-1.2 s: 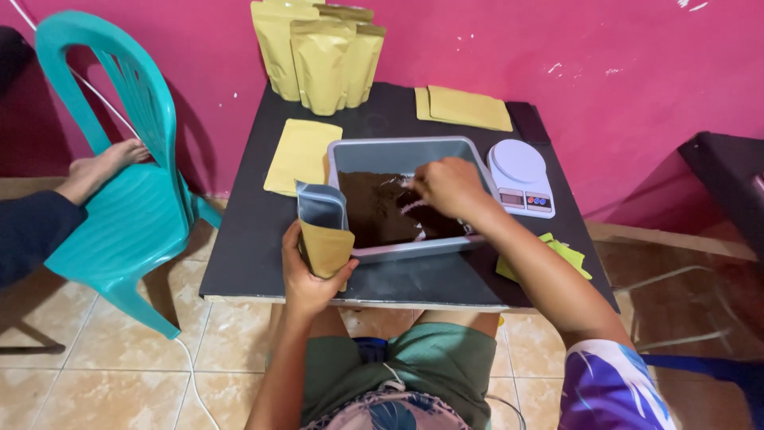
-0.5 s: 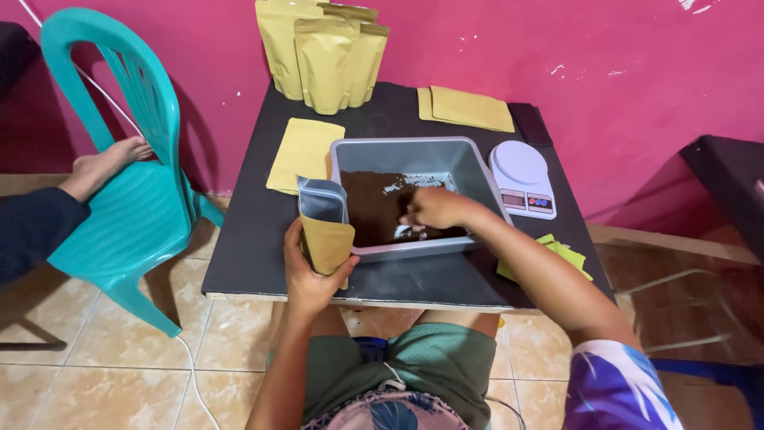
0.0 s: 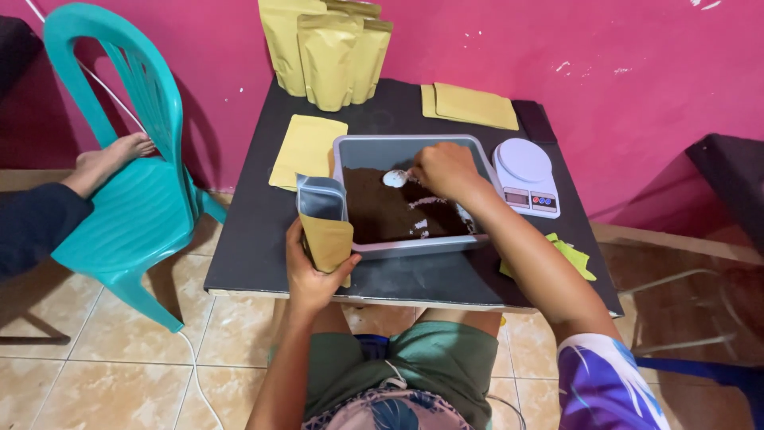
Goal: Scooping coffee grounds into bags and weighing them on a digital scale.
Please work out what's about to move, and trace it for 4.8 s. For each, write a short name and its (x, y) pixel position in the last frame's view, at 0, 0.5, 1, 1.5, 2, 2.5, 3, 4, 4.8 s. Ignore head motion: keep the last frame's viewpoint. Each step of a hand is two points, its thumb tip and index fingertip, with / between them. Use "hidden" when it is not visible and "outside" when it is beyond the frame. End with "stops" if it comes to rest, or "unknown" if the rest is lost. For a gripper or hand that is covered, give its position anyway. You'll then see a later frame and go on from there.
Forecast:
open yellow foil-lined pouch: (325, 227) (325, 224) (325, 225) (323, 225) (326, 224) (323, 222) (332, 223) (335, 212) (337, 209)
white plastic spoon: (401, 177) (377, 169) (384, 174) (411, 198) (412, 230) (367, 216) (386, 173) (372, 228) (406, 213)
left hand: (363, 259)/(307, 218) (363, 259)/(307, 218) (363, 258)/(308, 218) (362, 259)/(306, 219) (364, 258)/(307, 217) (361, 256)/(304, 217) (364, 267)/(315, 218) (373, 248)/(318, 210) (372, 245)/(321, 209)
right hand: (413, 173)/(421, 173) (396, 170)/(401, 171) (401, 170)/(404, 171) (423, 194)/(433, 188) (414, 235)/(422, 233) (375, 207)/(388, 210) (399, 173)/(416, 172) (384, 217)/(389, 217) (415, 202)/(417, 199)

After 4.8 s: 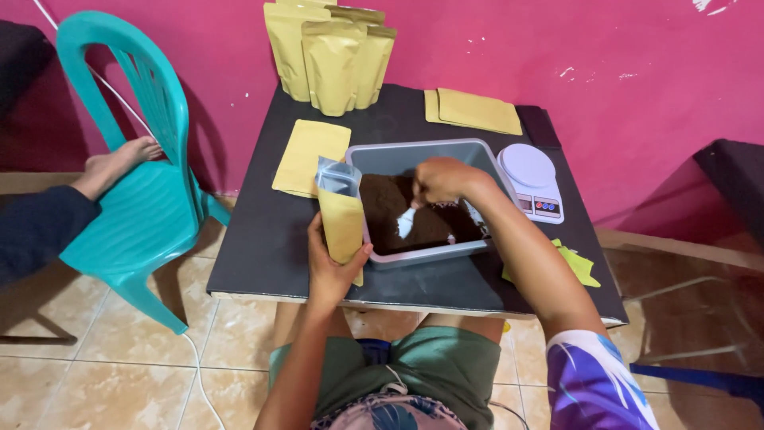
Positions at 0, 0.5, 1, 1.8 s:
white plastic spoon: (408, 217) (399, 193) (400, 194) (413, 194)
right hand: (417, 206)/(419, 204) (416, 185)/(414, 184) (416, 187)/(409, 187) (427, 186)/(423, 191)

